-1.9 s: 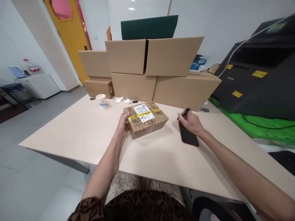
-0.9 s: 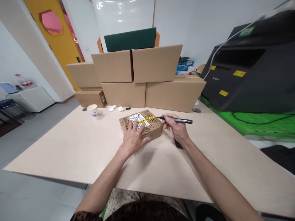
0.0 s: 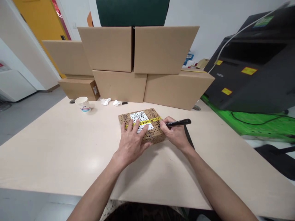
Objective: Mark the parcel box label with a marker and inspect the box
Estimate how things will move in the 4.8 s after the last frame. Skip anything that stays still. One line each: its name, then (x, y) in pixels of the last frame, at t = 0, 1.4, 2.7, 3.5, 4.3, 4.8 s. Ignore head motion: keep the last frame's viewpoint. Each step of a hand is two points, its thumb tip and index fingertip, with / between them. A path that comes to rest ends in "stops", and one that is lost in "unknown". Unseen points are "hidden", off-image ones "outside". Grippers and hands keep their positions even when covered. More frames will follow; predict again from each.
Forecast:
speckled cardboard parcel with yellow tape: (142, 126) (144, 127) (143, 127) (144, 126) (145, 126) (147, 130)
black marker pen: (176, 123) (185, 121) (179, 124) (182, 123) (196, 120) (168, 138)
left hand: (150, 143)/(147, 126) (149, 142)/(147, 126) (148, 143)/(147, 126) (148, 143)/(147, 126) (148, 142)/(147, 126) (134, 125)/(125, 111)
right hand: (160, 122)/(164, 129) (168, 121)/(171, 128) (162, 124)/(167, 130) (163, 122)/(167, 129) (177, 116)/(178, 124) (168, 131)/(161, 130)

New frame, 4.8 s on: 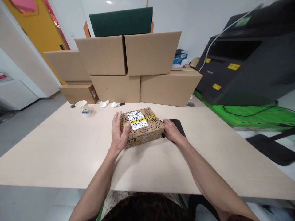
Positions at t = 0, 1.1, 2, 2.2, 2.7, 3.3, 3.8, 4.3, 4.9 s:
speckled cardboard parcel with yellow tape: (142, 126) (135, 118) (136, 121) (138, 123) (139, 128) (136, 133) (130, 145) (134, 162) (134, 162)
black smartphone with red edge: (177, 128) (177, 128) (177, 128) (177, 128) (177, 128) (175, 129) (176, 133) (157, 139) (154, 144)
left hand: (129, 122)/(121, 111) (116, 119)/(119, 112) (119, 118)/(110, 110) (110, 118)/(106, 107) (124, 121)/(119, 113) (123, 121)/(115, 111) (127, 127)/(121, 116) (153, 149)/(148, 130) (149, 151)/(141, 128)
right hand: (164, 128)/(158, 127) (163, 118)/(154, 115) (157, 126)/(153, 119) (165, 119)/(162, 112) (157, 123)/(154, 117) (170, 134)/(182, 125) (175, 132)/(181, 133) (162, 139)/(163, 125) (154, 140)/(155, 123)

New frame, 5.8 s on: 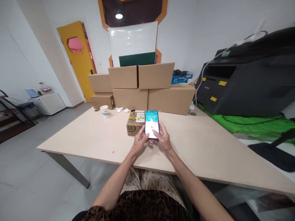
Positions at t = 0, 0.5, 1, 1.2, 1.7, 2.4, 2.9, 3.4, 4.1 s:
speckled cardboard parcel with yellow tape: (137, 123) (137, 123) (137, 123) (137, 123) (137, 123) (137, 123) (143, 121) (143, 116) (146, 102)
black marker pen: (163, 129) (163, 129) (163, 129) (163, 129) (163, 129) (162, 129) (158, 111) stops
black smartphone with red edge: (152, 125) (155, 124) (173, 127) (179, 128) (174, 128) stops
left hand: (150, 134)/(147, 124) (149, 134)/(146, 124) (146, 131)/(145, 123) (146, 131)/(145, 124) (145, 130)/(145, 125) (146, 132)/(145, 127) (128, 123)/(123, 120) (124, 114)/(128, 113) (135, 113)/(133, 105)

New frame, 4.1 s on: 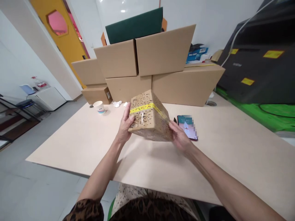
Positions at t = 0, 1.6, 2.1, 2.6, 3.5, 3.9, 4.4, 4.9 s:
speckled cardboard parcel with yellow tape: (149, 117) (145, 111) (150, 114) (158, 114) (148, 111) (150, 109) (150, 106) (155, 105)
left hand: (133, 116)/(131, 103) (134, 115)/(148, 117) (135, 121)/(139, 119) (137, 120)/(145, 113) (144, 124)/(143, 114) (140, 116)/(147, 115) (145, 125)/(144, 113) (139, 117)/(145, 114)
right hand: (169, 122)/(165, 121) (171, 128)/(165, 125) (172, 133)/(170, 119) (189, 125)/(176, 112) (169, 134)/(167, 122) (174, 123)/(165, 120) (172, 136)/(167, 121) (172, 130)/(166, 119)

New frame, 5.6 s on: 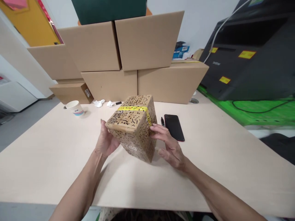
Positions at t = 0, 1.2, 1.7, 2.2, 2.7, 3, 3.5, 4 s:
speckled cardboard parcel with yellow tape: (134, 126) (138, 128) (147, 117) (145, 117) (148, 115) (150, 125) (143, 119) (131, 121)
left hand: (101, 119)/(123, 115) (114, 132)/(115, 109) (118, 135)/(126, 114) (136, 134)/(133, 115) (127, 132)/(122, 110) (122, 136)/(121, 110) (133, 134)/(124, 111) (113, 119)/(121, 109)
right hand: (157, 150)/(150, 138) (166, 141)/(161, 122) (160, 141)/(160, 118) (157, 133)/(152, 122) (176, 121)/(167, 118) (180, 120)/(172, 121) (159, 136)/(152, 125) (160, 143)/(157, 124)

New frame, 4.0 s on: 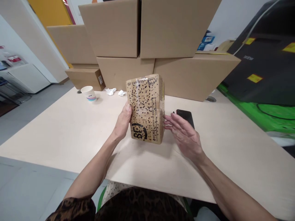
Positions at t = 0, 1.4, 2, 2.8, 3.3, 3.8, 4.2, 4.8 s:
speckled cardboard parcel with yellow tape: (146, 109) (167, 104) (167, 106) (152, 117) (160, 110) (155, 112) (156, 112) (155, 105)
left hand: (128, 105)/(135, 97) (155, 138)/(154, 109) (153, 127)/(134, 102) (134, 109)/(127, 104) (135, 112)/(129, 99) unknown
right hand: (174, 133)/(172, 115) (216, 116)/(189, 106) (202, 116)/(196, 114) (172, 120)/(170, 117) (191, 113)/(183, 111) (191, 114)/(182, 113) (187, 113)/(178, 111) (190, 114)/(181, 110)

